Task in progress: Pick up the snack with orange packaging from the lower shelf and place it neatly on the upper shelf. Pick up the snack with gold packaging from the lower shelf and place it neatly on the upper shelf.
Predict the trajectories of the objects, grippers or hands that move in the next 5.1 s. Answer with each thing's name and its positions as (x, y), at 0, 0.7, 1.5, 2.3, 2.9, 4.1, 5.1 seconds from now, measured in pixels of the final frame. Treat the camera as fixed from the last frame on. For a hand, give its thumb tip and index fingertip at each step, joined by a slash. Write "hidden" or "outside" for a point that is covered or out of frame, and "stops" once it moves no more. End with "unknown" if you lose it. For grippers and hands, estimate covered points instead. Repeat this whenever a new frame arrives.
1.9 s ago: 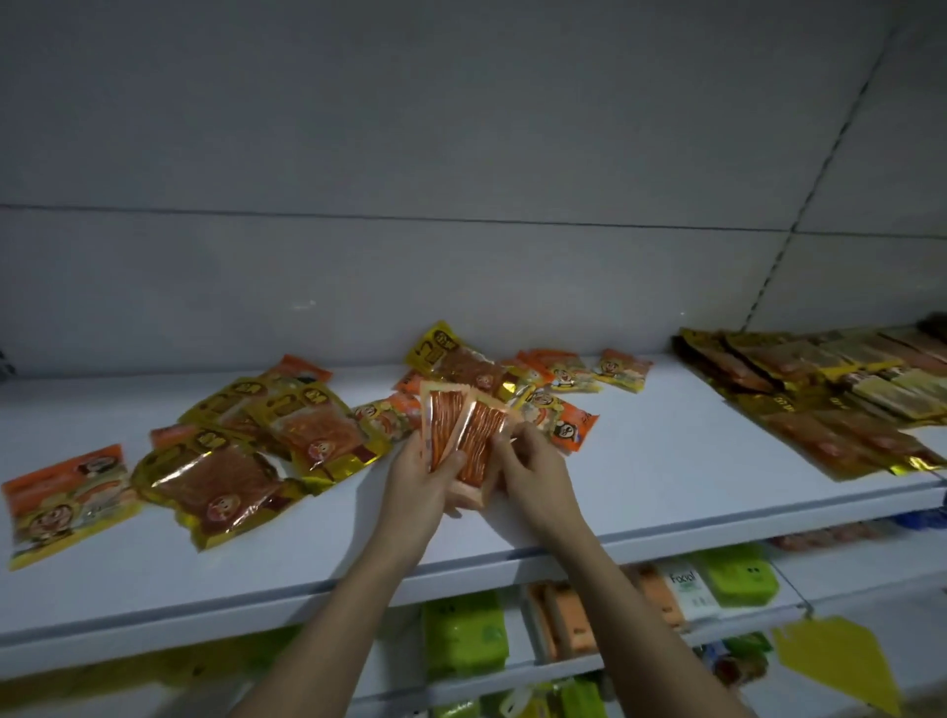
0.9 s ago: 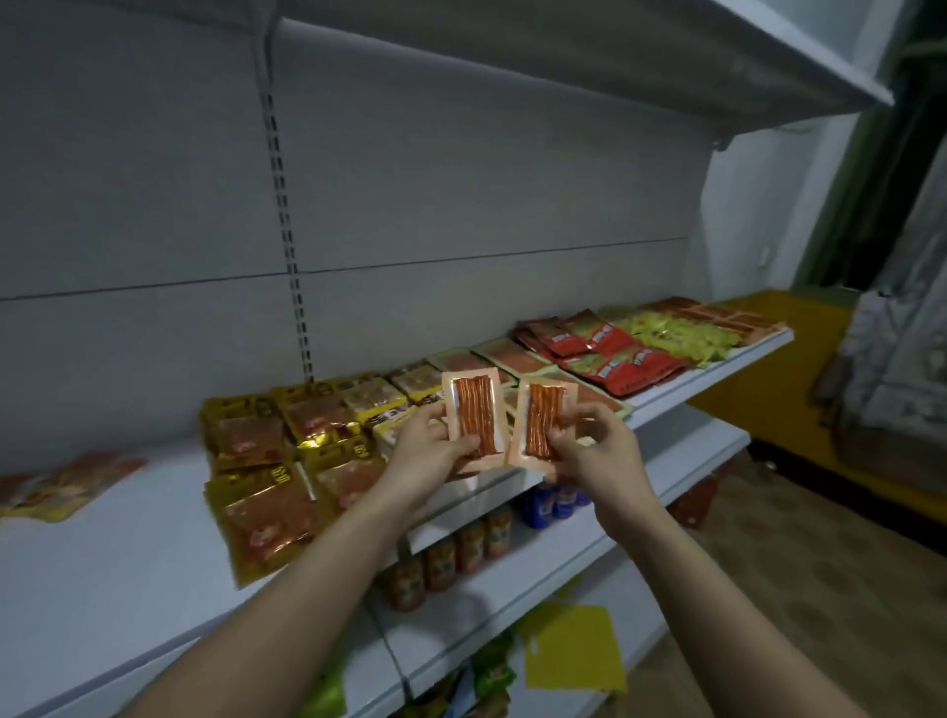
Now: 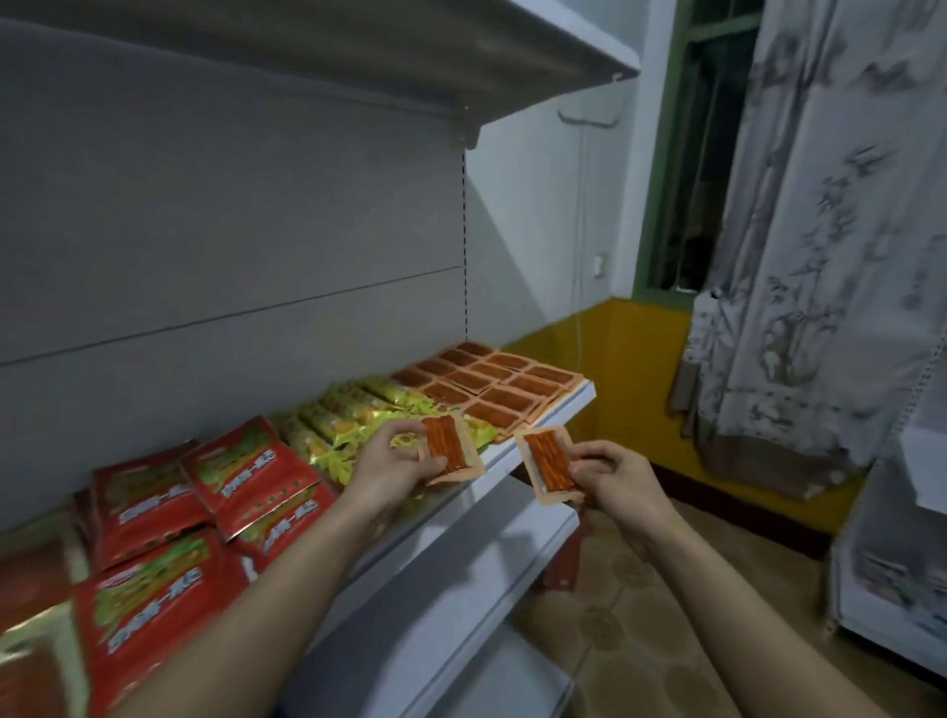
orange-edged spicy strip packet: (447, 446) (488, 358) (486, 366) hidden hidden hidden hidden
orange-edged spicy strip packet: (550, 462) (546, 345) (509, 359) hidden hidden hidden hidden
left hand: (445, 469)/(430, 435) (491, 365)/(487, 354) (457, 350)/(437, 348) unknown
right hand: (575, 469)/(570, 461) (564, 341)/(553, 335) (462, 341)/(465, 347) unknown

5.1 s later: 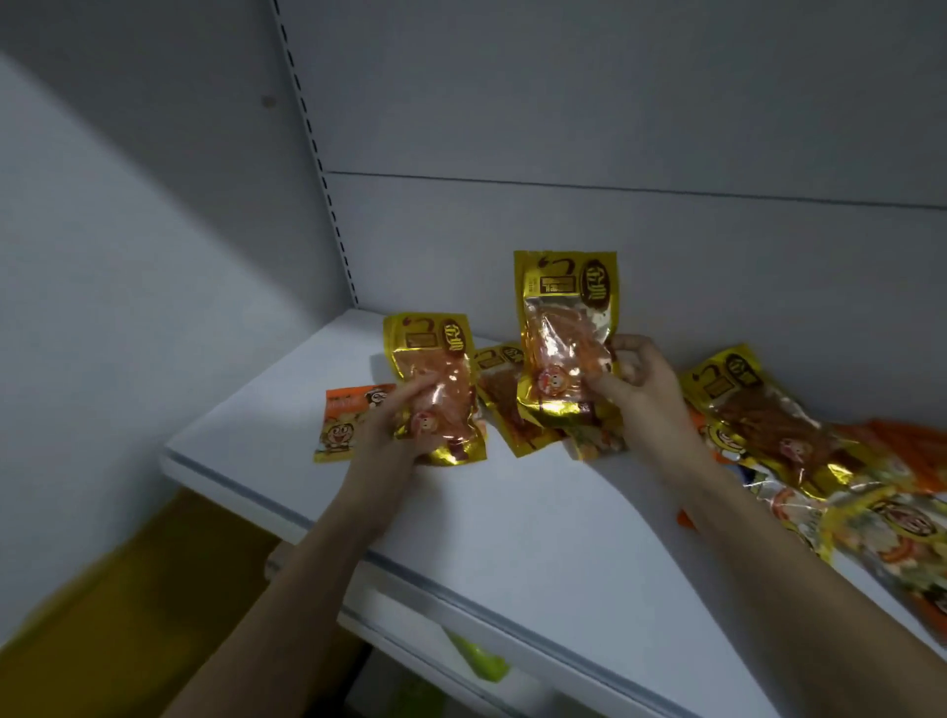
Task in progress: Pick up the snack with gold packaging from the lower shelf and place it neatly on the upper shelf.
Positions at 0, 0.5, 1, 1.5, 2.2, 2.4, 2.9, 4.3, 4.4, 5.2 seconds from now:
gold foil snack pouch: (435, 388) (389, 356) (365, 353) (391, 363) (484, 403) (555, 405) (557, 409) hidden hidden hidden
gold foil snack pouch: (567, 338) (438, 388) (407, 391) (429, 403) (521, 426) (607, 414) (615, 412) hidden hidden hidden
gold foil snack pouch: (507, 394) (507, 394) (507, 400) (571, 378) (602, 473) (667, 463) (658, 453) outside hidden outside
left hand: (448, 448)/(444, 376) (445, 414)/(418, 375) (425, 408)/(426, 377) (446, 420)/(456, 402) (536, 472)/(547, 443) (641, 478)/(606, 436) (640, 468)/(603, 433) unknown
right hand: (584, 376)/(599, 347) (521, 386)/(519, 388) (512, 406)/(549, 376) (579, 407)/(583, 392) (607, 506)/(611, 471) (666, 494)/(670, 460) (792, 440)/(830, 404) unknown

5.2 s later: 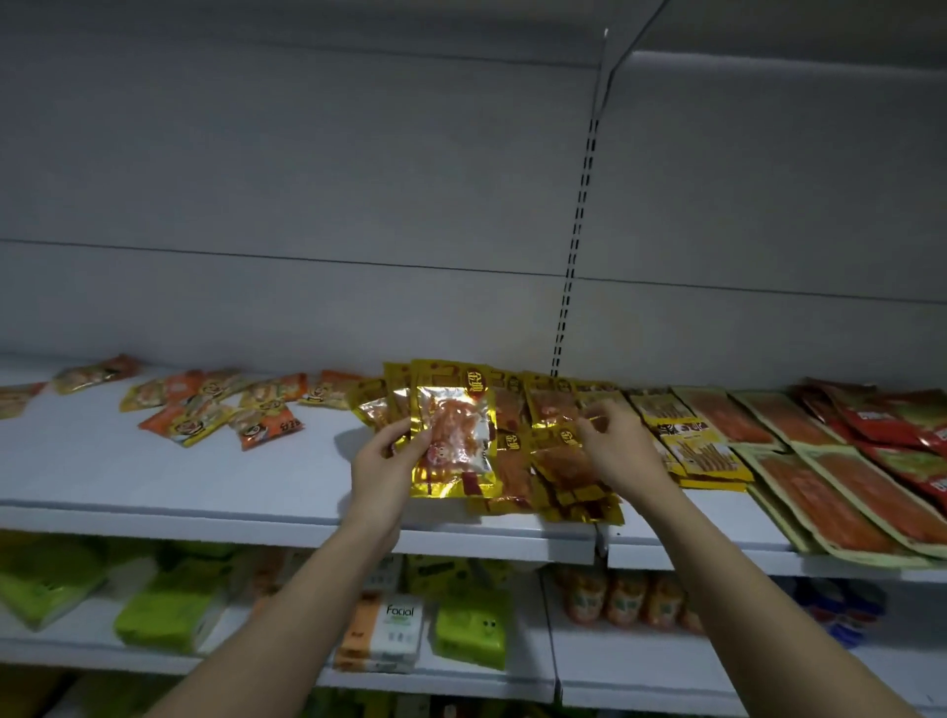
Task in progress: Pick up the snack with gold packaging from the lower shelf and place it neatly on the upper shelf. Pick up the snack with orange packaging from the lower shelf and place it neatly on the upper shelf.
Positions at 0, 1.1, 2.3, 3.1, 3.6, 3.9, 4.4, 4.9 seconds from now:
gold foil snack pouch: (371, 403) (480, 326) (511, 387) hidden hidden hidden hidden hidden
gold foil snack pouch: (398, 392) (519, 352) (567, 389) hidden hidden hidden hidden hidden
gold foil snack pouch: (451, 429) (507, 449) (514, 447) hidden hidden hidden hidden hidden
small orange cartoon snack bag: (266, 425) (266, 425) (266, 425) (266, 425) (251, 404) (266, 384) (286, 372) (323, 355)
small orange cartoon snack bag: (188, 419) (188, 419) (188, 419) (188, 419) (205, 410) (222, 421) (234, 391) (304, 346)
left hand: (425, 427)/(414, 415) (501, 368)/(511, 353) (523, 472)/(524, 455) (168, 469)/(182, 463) (216, 428)/(212, 401) (210, 407)/(207, 381) (218, 391)/(222, 359) (322, 353)/(324, 350)
right hand: (579, 415)/(585, 409) (543, 374)/(556, 367) (557, 475)/(547, 450) (264, 437)/(272, 437) (257, 407)/(274, 389) (287, 377)/(296, 361) (311, 356)/(307, 347) (397, 367)/(418, 370)

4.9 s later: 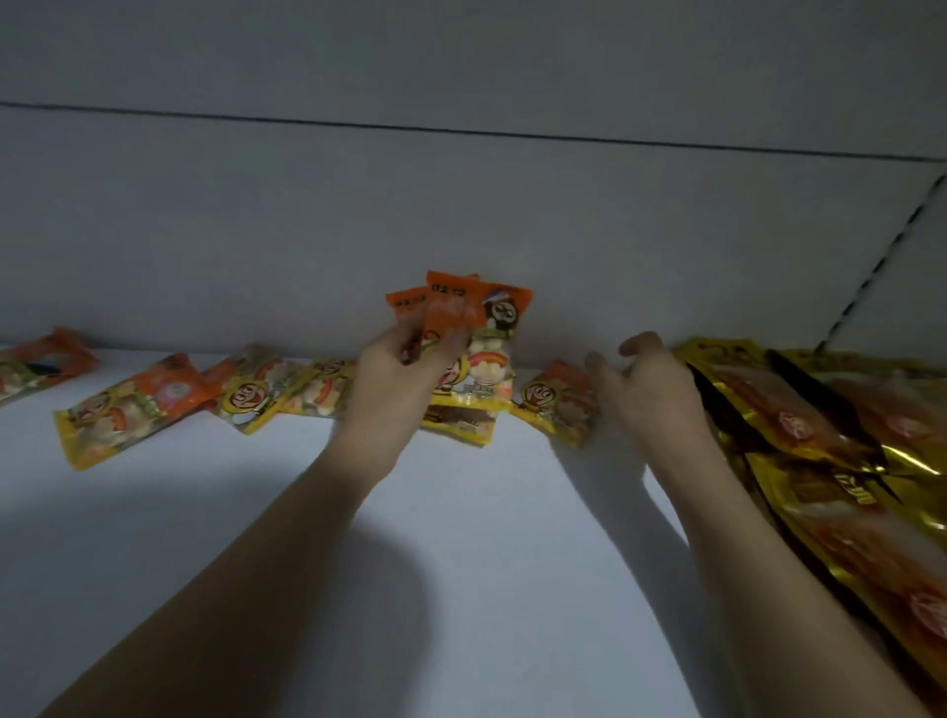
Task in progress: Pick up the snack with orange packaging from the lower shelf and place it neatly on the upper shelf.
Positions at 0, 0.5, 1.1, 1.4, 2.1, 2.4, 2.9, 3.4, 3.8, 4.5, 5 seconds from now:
small orange cartoon snack bag: (473, 340) (510, 396) (506, 355) (517, 371) (561, 384) (556, 386) (545, 390) (529, 390) stops
small orange cartoon snack bag: (411, 314) (452, 348) (442, 330) (455, 334) (499, 366) (517, 366) (631, 462) (681, 462) stops
small orange cartoon snack bag: (559, 401) (582, 390) (610, 398) (627, 392) stops
small orange cartoon snack bag: (459, 423) (459, 423) (459, 423) (459, 423) (459, 423) (459, 423) (459, 423) (459, 423) (372, 374) (292, 315) (194, 287)
small orange cartoon snack bag: (321, 389) (321, 389) (321, 389) (321, 389) (321, 389) (321, 389) (321, 389) (321, 389) (321, 389) (321, 389) (324, 355)
left hand: (464, 334)/(465, 326) (502, 378)/(511, 376) (501, 344)/(504, 348) (517, 354)/(520, 350) (508, 386)/(529, 360) (516, 380)/(535, 340) (561, 443)/(563, 392) (451, 330)/(463, 308) (175, 355)/(222, 332) (249, 327)/(247, 285) (168, 304)/(151, 235)
right hand: (592, 352)/(618, 352) (629, 378)/(611, 330) (606, 389)/(603, 389) (527, 357)/(558, 320) (573, 392)/(585, 362) (560, 333)/(581, 305) (631, 457)/(634, 408) (536, 408)/(526, 395) (395, 363)/(424, 354) (328, 320)/(345, 298) (346, 346)/(349, 353)

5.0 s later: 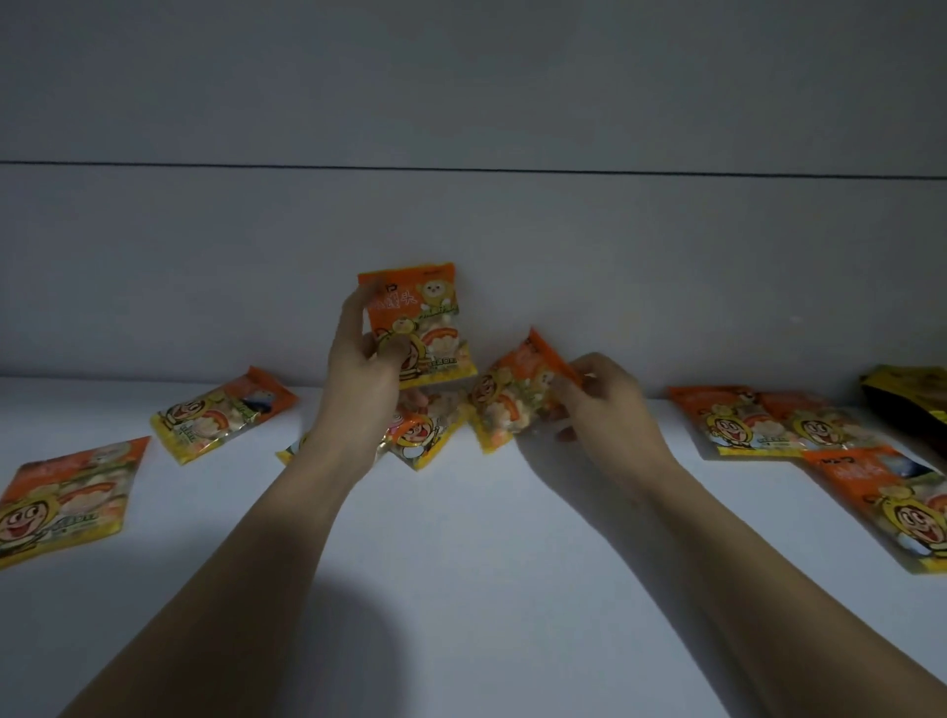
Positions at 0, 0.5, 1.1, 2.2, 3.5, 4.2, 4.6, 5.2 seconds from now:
small orange cartoon snack bag: (417, 326) (448, 346) (328, 300) (450, 320) hidden (718, 381) (733, 407) (748, 411)
small orange cartoon snack bag: (518, 389) (552, 375) (395, 310) (472, 330) hidden (839, 409) stops
small orange cartoon snack bag: (423, 428) (423, 428) (423, 428) (535, 356) (721, 447) (775, 502) stops
left hand: (401, 342)/(394, 278) (443, 334)/(469, 339) (383, 316)/(390, 306) (522, 363)/(523, 350) (744, 481)/(723, 407) (747, 385)/(714, 341) (755, 397)/(726, 371) (318, 425)/(330, 411)
right hand: (556, 380)/(557, 387) (611, 338)/(597, 342) (503, 374)/(498, 369) (570, 379)/(584, 354) (787, 475)/(802, 422) (888, 401)/(858, 392) (865, 328)/(845, 333) (461, 424)/(479, 436)

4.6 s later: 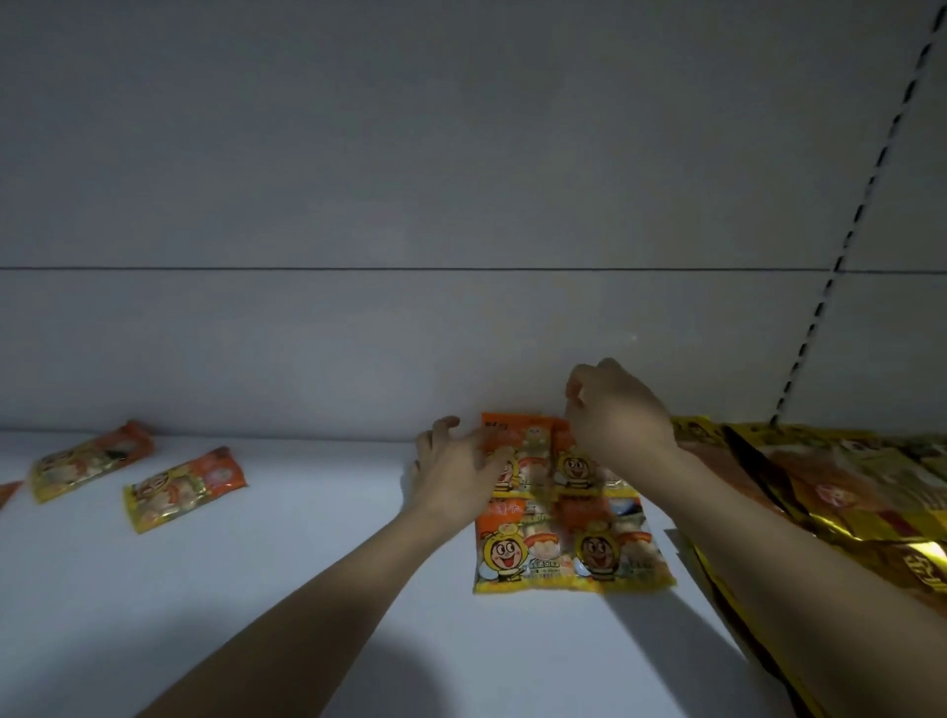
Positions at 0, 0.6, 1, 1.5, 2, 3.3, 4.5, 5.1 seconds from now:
small orange cartoon snack bag: (184, 489) (184, 489) (169, 489) (175, 464) (215, 446) outside (477, 476) (510, 529)
small orange cartoon snack bag: (90, 460) (90, 460) (121, 447) (149, 451) (160, 451) outside (436, 432) (362, 440)
small orange cartoon snack bag: outside outside outside outside outside outside (595, 521) (634, 505)
left hand: (503, 447)/(498, 423) (132, 476)/(151, 463) (63, 461)/(75, 444) (124, 450)/(101, 409) (115, 464)/(134, 423) outside (466, 473)/(457, 436) (369, 466)/(346, 424)
right hand: (580, 390)/(576, 393) (257, 472)/(273, 483) (186, 479)/(212, 468) (192, 450)/(215, 418) (227, 440)/(246, 424) outside (622, 513)/(602, 499) (538, 517)/(526, 473)

